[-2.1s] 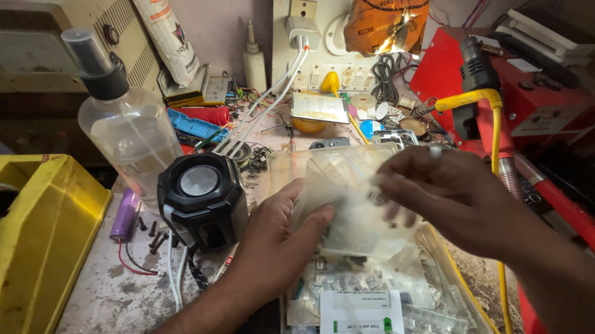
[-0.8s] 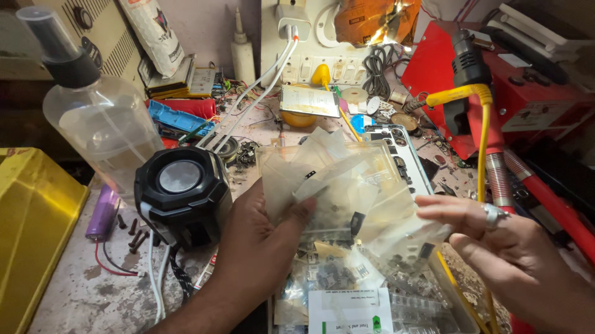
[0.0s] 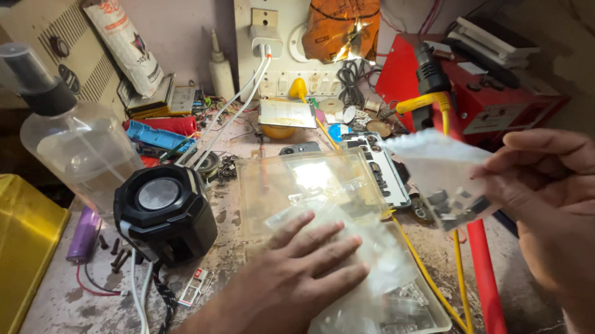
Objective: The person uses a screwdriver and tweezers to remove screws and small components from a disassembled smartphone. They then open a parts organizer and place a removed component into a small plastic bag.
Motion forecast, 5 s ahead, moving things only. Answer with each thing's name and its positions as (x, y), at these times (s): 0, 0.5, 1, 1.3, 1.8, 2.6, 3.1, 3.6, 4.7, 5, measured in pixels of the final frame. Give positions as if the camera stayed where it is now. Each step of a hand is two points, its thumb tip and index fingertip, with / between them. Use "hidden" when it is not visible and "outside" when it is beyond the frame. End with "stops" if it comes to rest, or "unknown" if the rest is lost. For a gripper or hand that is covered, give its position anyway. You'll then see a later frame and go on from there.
translucent plastic parts organizer box: (330, 232) (330, 232) (330, 232) (330, 232) (330, 232) (330, 232) (330, 232) (330, 232) (352, 254) (373, 288)
bunch of clear plastic parts bags: (349, 255) (343, 260) (335, 261) (334, 263) (330, 260) (339, 268) (339, 268) (320, 290) (342, 278) hidden
small clear zip bag of dark components: (446, 181) (414, 194) (385, 207) (384, 210) (380, 218) (279, 198) (266, 202) (268, 204) (260, 197) (261, 192)
left hand: (339, 299)/(365, 261) (325, 299)/(361, 247) (324, 279)/(354, 235) (325, 295)/(356, 243) (300, 281)/(331, 264) (263, 187)/(280, 184) (220, 179)/(240, 188) (232, 178)/(255, 200) (213, 177)/(250, 174) (207, 180)/(250, 184)
right hand: (489, 177)/(513, 140) (462, 192)/(484, 150) (429, 207)/(433, 167) (428, 207)/(431, 170) (423, 207)/(424, 171) (391, 237)/(397, 204) (329, 218)/(317, 180) (343, 268)/(327, 246) outside/(323, 282) (384, 328)/(389, 293)

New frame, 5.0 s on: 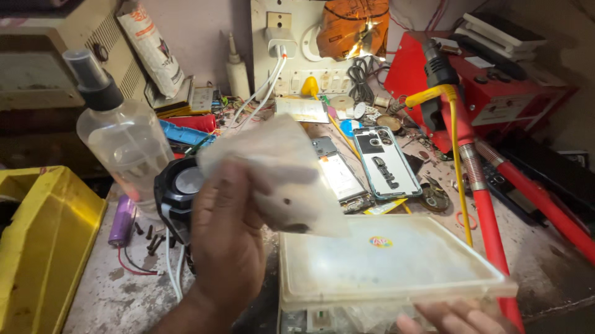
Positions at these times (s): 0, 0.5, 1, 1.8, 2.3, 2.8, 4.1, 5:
translucent plastic parts organizer box: (386, 269) (378, 262) (374, 259) (393, 253) outside (554, 154) hidden hidden
small clear zip bag of dark components: (279, 181) (314, 208) (322, 219) (309, 222) (322, 211) (322, 218) (337, 205) (357, 208)
left hand: (230, 170)/(269, 174) (283, 186)/(310, 212) (300, 194)/(319, 222) (293, 203)/(315, 227) (300, 197)/(319, 195) (313, 200)/(335, 207) (332, 215)/(327, 199) (309, 209)/(301, 165)
right hand: (396, 316)/(401, 281) (381, 303)/(379, 292) (370, 313)/(388, 317) (447, 267)/(457, 235) (591, 249)/(593, 225) unknown

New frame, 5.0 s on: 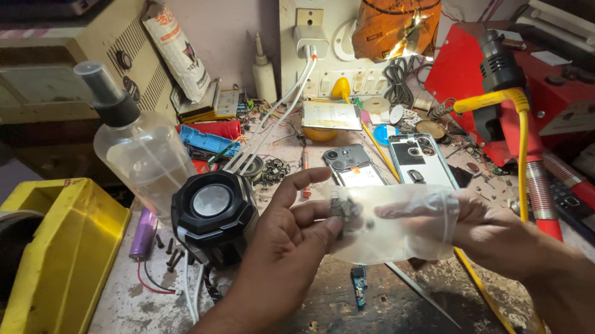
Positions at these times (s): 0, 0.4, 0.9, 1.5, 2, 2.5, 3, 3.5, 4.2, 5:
small clear zip bag of dark components: (390, 223) (389, 222) (382, 231) (382, 237) (382, 239) (377, 235) (342, 220) (318, 221) stops
small blue circuit board: (359, 286) (359, 286) (359, 286) (359, 286) (359, 286) (359, 286) (359, 286) hidden hidden (397, 293)
left hand: (337, 225)/(329, 176) (335, 229)/(328, 180) (346, 233)/(333, 190) (351, 237)/(353, 218) (356, 243)/(347, 203) (349, 236)/(350, 209) (303, 235)/(317, 197) (359, 284)/(386, 261) (363, 308)/(355, 285) (389, 296)/(400, 269)
right hand: (424, 217)/(399, 212) (412, 230)/(405, 221) (402, 237)/(380, 235) (392, 240)/(376, 227) (372, 249)/(360, 238) (373, 239)/(366, 232) (425, 204)/(418, 196) (448, 293)/(434, 276) (448, 321)/(453, 302) (449, 313)/(435, 289)

